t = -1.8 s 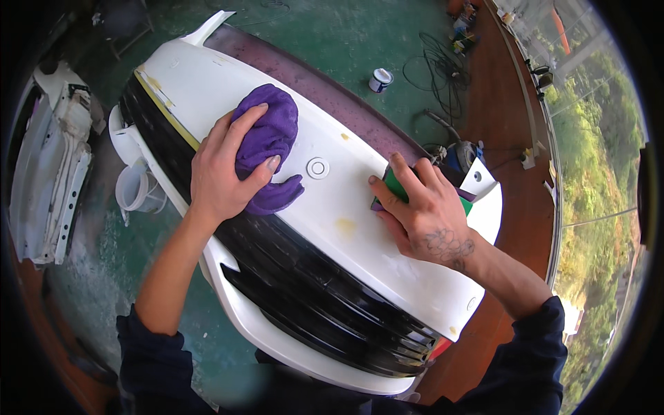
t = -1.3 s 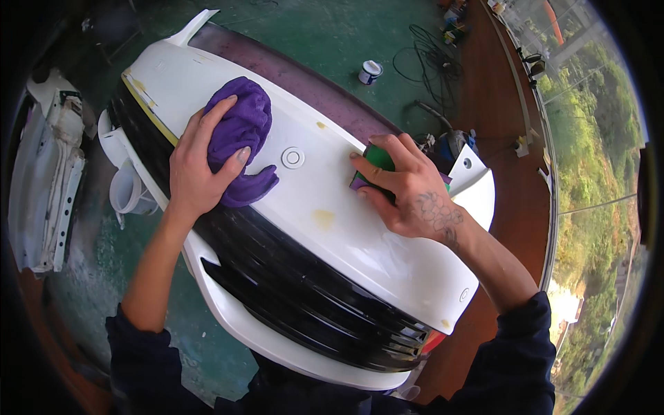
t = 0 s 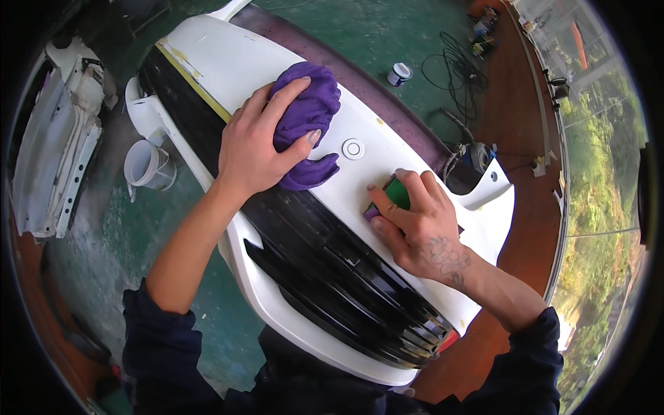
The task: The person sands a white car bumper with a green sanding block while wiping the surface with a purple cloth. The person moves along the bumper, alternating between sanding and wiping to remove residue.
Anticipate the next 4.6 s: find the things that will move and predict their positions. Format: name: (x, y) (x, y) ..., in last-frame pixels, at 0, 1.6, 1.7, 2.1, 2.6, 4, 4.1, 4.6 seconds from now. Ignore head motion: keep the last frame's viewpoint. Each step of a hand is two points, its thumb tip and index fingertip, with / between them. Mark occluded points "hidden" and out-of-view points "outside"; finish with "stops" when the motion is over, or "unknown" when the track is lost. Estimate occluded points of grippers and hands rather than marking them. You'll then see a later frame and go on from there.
purple cloth: (306, 122) (312, 120) (313, 119) (311, 121) (304, 121) (291, 102) (289, 103) (286, 106)
green sanding block: (407, 206) (425, 199) (420, 185) (404, 184) (408, 204) (391, 154) (387, 143) (397, 176)
left hand: (306, 134)/(302, 80) (312, 134)/(309, 80) (313, 133)/(309, 79) (313, 134)/(308, 78) (309, 135)/(304, 82) (304, 136)/(310, 105) stops
right hand: (379, 217)/(373, 191) (393, 210)/(383, 182) (387, 199)/(377, 171) (379, 207)/(367, 179) (376, 224)/(366, 196) (373, 117)/(380, 116) (368, 113)/(377, 114) (377, 130)/(388, 130)

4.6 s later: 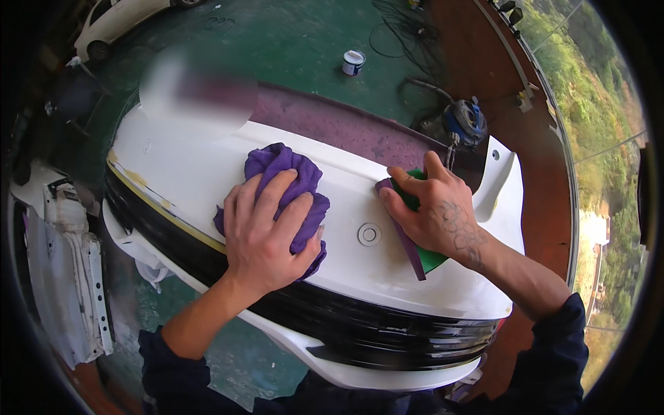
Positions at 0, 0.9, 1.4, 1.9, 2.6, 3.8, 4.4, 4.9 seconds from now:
purple cloth: (278, 205) (284, 201) (278, 204) (298, 190) (294, 191) (298, 191) (291, 192) (301, 187)
green sanding block: (415, 224) (410, 189) (413, 216) (409, 177) (401, 194) (409, 194) (415, 222) (412, 169)
left hand: (308, 230)/(304, 198) (313, 230)/(310, 205) (313, 227)/(303, 215) (340, 209)/(329, 208) (334, 212)/(321, 208) (339, 210)/(327, 207) (335, 212)/(323, 210) (334, 209)/(327, 198)
right hand: (380, 186)/(388, 173) (384, 157)/(393, 153) (380, 174)/(392, 164) (382, 149)/(391, 143) (376, 161)/(390, 152) (379, 156)/(391, 152) (382, 179)/(394, 170) (392, 139)/(406, 139)

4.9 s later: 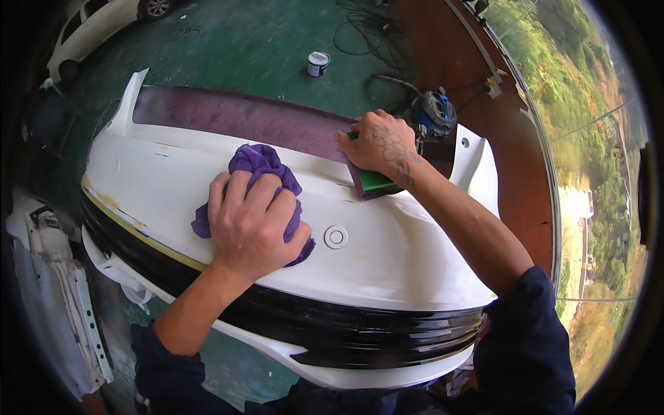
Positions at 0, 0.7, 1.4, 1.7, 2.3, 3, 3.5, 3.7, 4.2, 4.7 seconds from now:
purple cloth: (257, 199) (255, 197) (262, 193) (263, 191) (262, 194) (261, 194) (243, 192) (247, 185) (251, 190) (232, 193)
green sanding block: (370, 166) (366, 194) (347, 176) (346, 167) (355, 191) (415, 237) (449, 239) (465, 201) (465, 187) (467, 203)
left hand: (292, 216)/(283, 206) (270, 214)/(265, 168) (271, 208)/(266, 166) (273, 205)/(266, 164) (280, 201)/(275, 161) (275, 204)/(271, 165) (242, 202)/(243, 168) (247, 197)/(248, 163) (247, 202)/(248, 168) (232, 205)/(231, 173)
right hand: (346, 138)/(362, 137) (360, 221)/(340, 188) (328, 193)/(323, 170) (324, 181)/(330, 167) (317, 164)/(335, 162) (388, 238)/(395, 206) (429, 229)/(435, 207) (447, 178)/(448, 175) (444, 174)/(444, 163) (444, 184)/(443, 173)

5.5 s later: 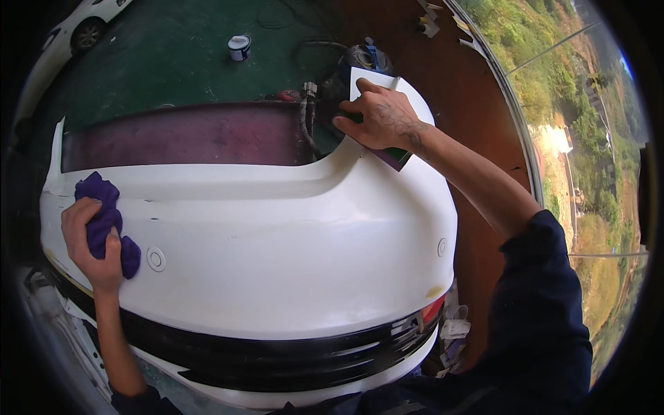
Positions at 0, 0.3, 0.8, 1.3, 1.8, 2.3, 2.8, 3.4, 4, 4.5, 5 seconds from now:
purple cloth: (104, 222) (101, 228) (101, 232) (106, 226) (106, 228) (99, 235) (100, 226) (102, 226) (335, 166) (406, 163) (425, 264)
green sanding block: (377, 138) (379, 148) (382, 173) (382, 133) (394, 152) (376, 172) (359, 133) (427, 131) (465, 238) (473, 261) (440, 270)
left hand: (106, 235)/(95, 208) (103, 242)/(92, 215) (103, 246)/(92, 218) (106, 244)/(95, 215) (105, 246)/(95, 217) (103, 250)/(92, 223) (101, 243)/(91, 215) (104, 235)/(91, 202) (356, 166)/(347, 140) (419, 185)/(417, 172) (421, 292)/(432, 255)
right hand: (338, 127)/(345, 116) (338, 136)/(343, 122) (339, 150)/(349, 143) (337, 146)/(354, 142) (347, 141)/(367, 142) (343, 156)/(347, 142) (331, 130)/(333, 113) (423, 102)/(424, 88) (475, 213)/(463, 203) (480, 243)/(469, 236) (440, 259)/(438, 244)

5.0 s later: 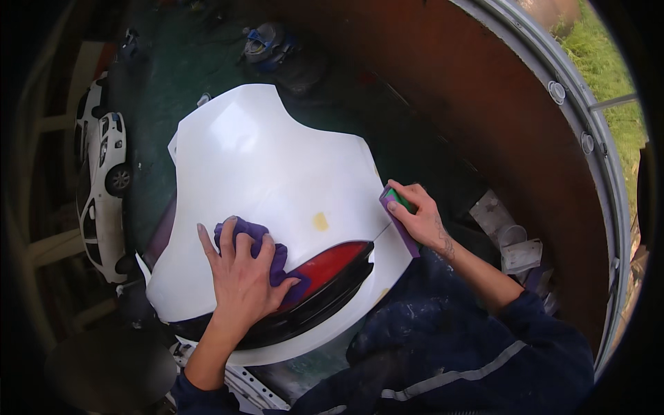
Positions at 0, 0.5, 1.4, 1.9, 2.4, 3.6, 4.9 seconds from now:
green sanding block: (402, 218) (339, 211) (347, 226) (320, 174) (301, 196) (303, 198) (347, 239)
left hand: (289, 279)/(271, 244) (289, 264)/(292, 254) (291, 268)/(292, 255) (292, 263)/(288, 262) (294, 263)/(288, 262) (292, 266)/(289, 265) (291, 273)/(292, 263)
right hand: (388, 207)/(388, 184) (322, 220)/(320, 194) (328, 231)/(326, 205) (298, 176)/(305, 152) (282, 184)/(298, 156) (284, 192)/(299, 161) (327, 245)/(326, 220)

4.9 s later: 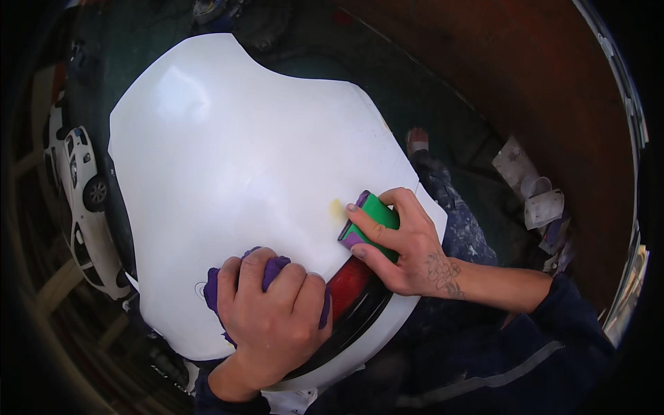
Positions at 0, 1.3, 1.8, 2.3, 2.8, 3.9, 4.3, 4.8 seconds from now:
green sanding block: (377, 230) (363, 187) (293, 197) (338, 160) (273, 175) (315, 148) (331, 130) (370, 211)
left hand: (307, 295)/(306, 285) (315, 309)/(311, 294) (315, 308)/(311, 290) (314, 305)/(314, 292) (309, 299)/(308, 282) (324, 277)/(317, 275) (322, 278)/(318, 275) (310, 279)/(301, 282)
right hand: (349, 242)/(341, 207) (350, 223)/(321, 202) (304, 246)/(269, 220) (309, 204)/(294, 168) (243, 166)/(258, 122) (285, 140)/(304, 104) (297, 120)/(320, 88) (343, 212)/(352, 179)

